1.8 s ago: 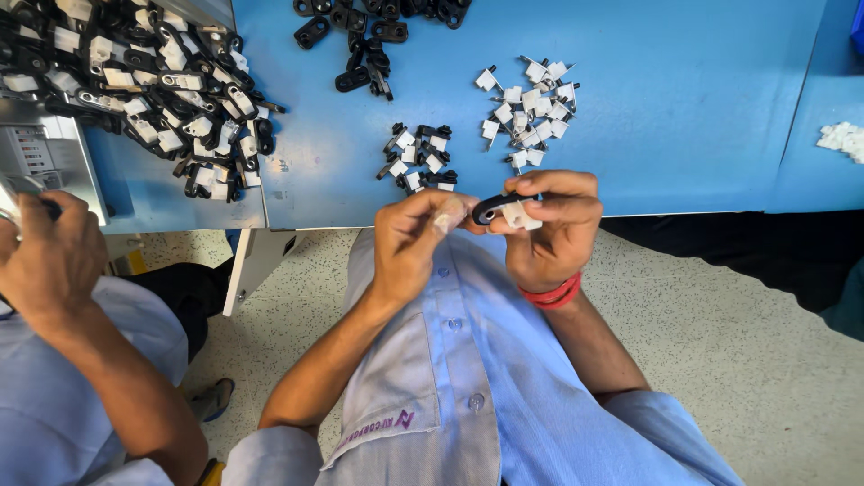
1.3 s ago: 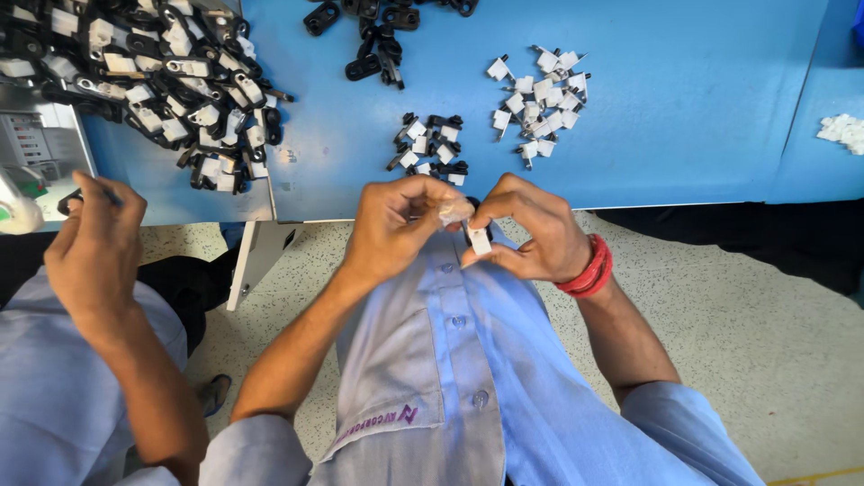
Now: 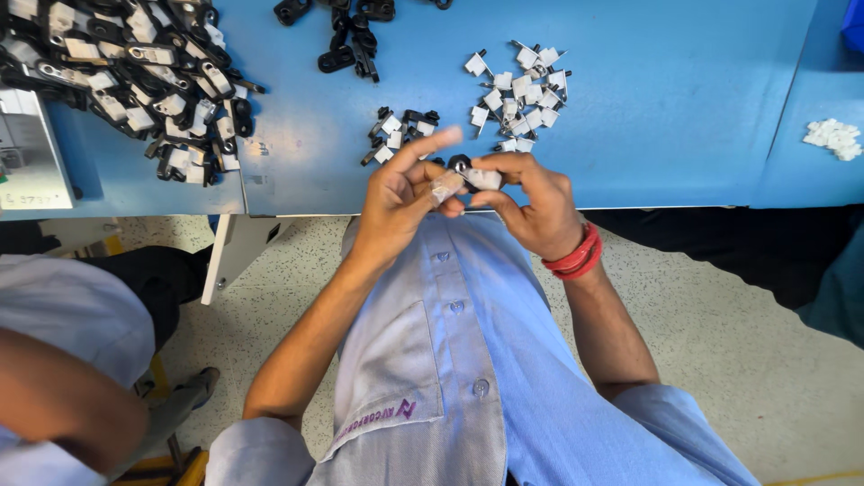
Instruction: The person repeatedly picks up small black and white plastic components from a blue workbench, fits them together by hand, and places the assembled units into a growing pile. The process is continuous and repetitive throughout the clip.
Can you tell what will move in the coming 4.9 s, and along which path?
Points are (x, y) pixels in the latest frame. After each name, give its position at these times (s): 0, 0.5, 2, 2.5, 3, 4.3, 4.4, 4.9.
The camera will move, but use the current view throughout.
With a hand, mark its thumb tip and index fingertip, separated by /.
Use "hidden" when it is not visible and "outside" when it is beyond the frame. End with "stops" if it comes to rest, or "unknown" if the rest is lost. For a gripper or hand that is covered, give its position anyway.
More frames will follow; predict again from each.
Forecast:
black oval plastic link: (336, 59) (336, 59) (363, 15) (326, 64) (399, 69) (483, 176) (479, 158) (504, 145)
white plastic block with pin: hidden hidden (532, 90) (490, 86) (445, 95) (470, 211) (469, 214) (473, 189)
left hand: (452, 180)/(453, 135) (421, 211)/(414, 164) (384, 78)/(380, 44) (333, 89)/(323, 73) (405, 119)/(410, 118) (436, 198)/(463, 209) (430, 190)/(458, 209) (452, 205)/(440, 190)
right hand: (472, 197)/(484, 159) (470, 194)/(465, 164) (514, 84)/(527, 62) (488, 94)/(497, 65) (438, 106)/(445, 77) (483, 206)/(462, 193) (480, 209)/(462, 201) (490, 190)/(470, 160)

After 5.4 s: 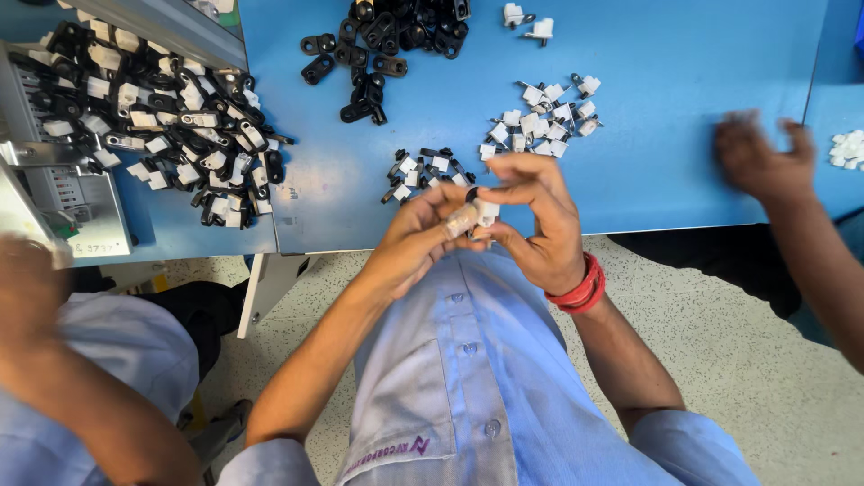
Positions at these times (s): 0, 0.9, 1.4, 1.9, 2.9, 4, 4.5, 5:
black oval plastic link: (474, 200) (488, 192) (462, 204) (472, 191) (454, 247) (432, 146) hidden hidden
white plastic block with pin: (486, 212) (511, 203) (467, 231) (480, 224) (455, 259) (443, 152) hidden hidden
black oval plastic link: (317, 69) (317, 69) (317, 69) (317, 69) (317, 69) (317, 69) (317, 38) (310, 42)
white plastic block with pin: (513, 15) (513, 15) (513, 15) (513, 15) (513, 15) (513, 15) outside (492, 72)
white plastic block with pin: (541, 28) (541, 28) (541, 28) (541, 28) (541, 28) (541, 28) outside hidden
left hand: (462, 220)/(471, 205) (449, 195)/(467, 201) (449, 201)/(452, 196) (444, 202)/(458, 190) (439, 262)/(446, 243) (392, 237)/(389, 215) (310, 66)/(314, 10) (300, 82)/(286, 18)
right hand: (489, 227)/(494, 199) (501, 203)/(522, 189) (472, 237)/(467, 213) (476, 233)/(486, 203) (472, 266)/(460, 231) (450, 143)/(427, 133) (509, 15)/outside (483, 102)/(494, 80)

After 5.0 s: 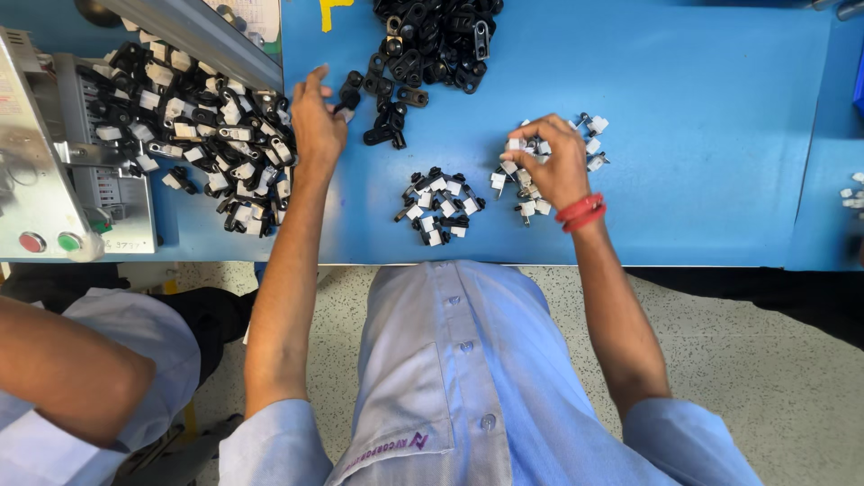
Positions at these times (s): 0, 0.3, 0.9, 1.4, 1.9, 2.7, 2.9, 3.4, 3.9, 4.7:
black oval plastic link: (347, 101) (440, 166) (500, 228) (497, 278) (523, 258) (519, 255) (514, 257) (496, 267) (510, 253) (471, 258)
white plastic block with pin: (516, 146) (482, 191) (525, 225) (532, 274) (545, 269) (537, 264) (542, 266) (503, 296) (515, 282) (488, 264)
left hand: (331, 123)/(324, 67) (433, 179)/(419, 157) (477, 235)/(475, 214) (468, 237)/(480, 253) (493, 270)/(488, 234) (482, 252)/(487, 248) (468, 245)/(477, 244) (471, 253)/(476, 253) (475, 253)/(487, 233) (465, 259)/(468, 244)
right hand: (503, 155)/(515, 136) (466, 201)/(474, 183) (495, 233)/(507, 210) (506, 257)/(496, 246) (505, 273)/(517, 235) (499, 261)/(533, 238) (499, 261)/(532, 241) (480, 305)/(501, 271) (483, 294)/(515, 257) (478, 280)/(478, 246)

